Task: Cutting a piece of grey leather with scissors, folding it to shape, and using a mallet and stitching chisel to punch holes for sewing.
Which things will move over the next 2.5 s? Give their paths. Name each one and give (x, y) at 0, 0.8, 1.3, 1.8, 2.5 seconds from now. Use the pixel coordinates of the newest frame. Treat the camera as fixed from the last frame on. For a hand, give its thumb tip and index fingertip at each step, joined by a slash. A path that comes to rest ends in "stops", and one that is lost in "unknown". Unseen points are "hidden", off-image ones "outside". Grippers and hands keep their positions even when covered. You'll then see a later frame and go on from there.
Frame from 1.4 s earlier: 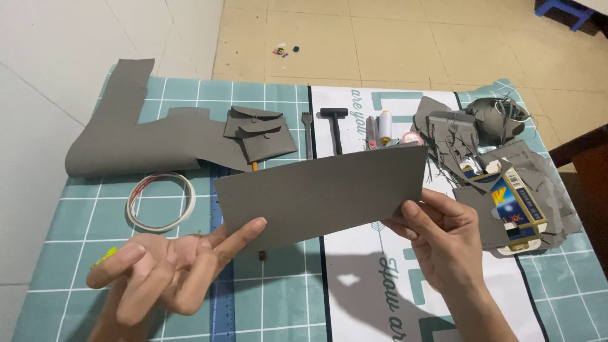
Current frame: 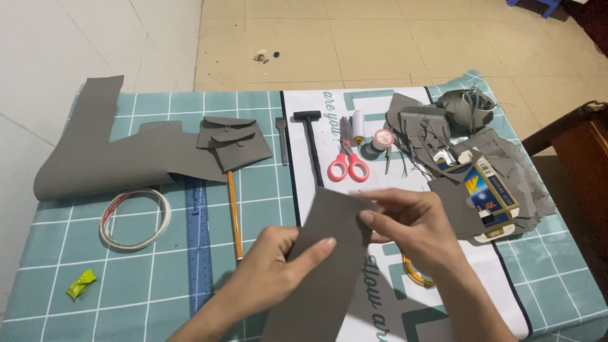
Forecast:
rectangular grey leather piece: (321, 271) (311, 258) (314, 260) (287, 228) (256, 202)
left hand: (334, 243)/(327, 268) (317, 232)/(290, 265) (318, 236)/(281, 267) (278, 200)/(255, 239) (243, 182)/(243, 219)
right hand: (363, 216)/(355, 194) (358, 204)/(350, 206) (361, 202)/(353, 207) (333, 242)/(322, 229) (316, 254)/(309, 253)

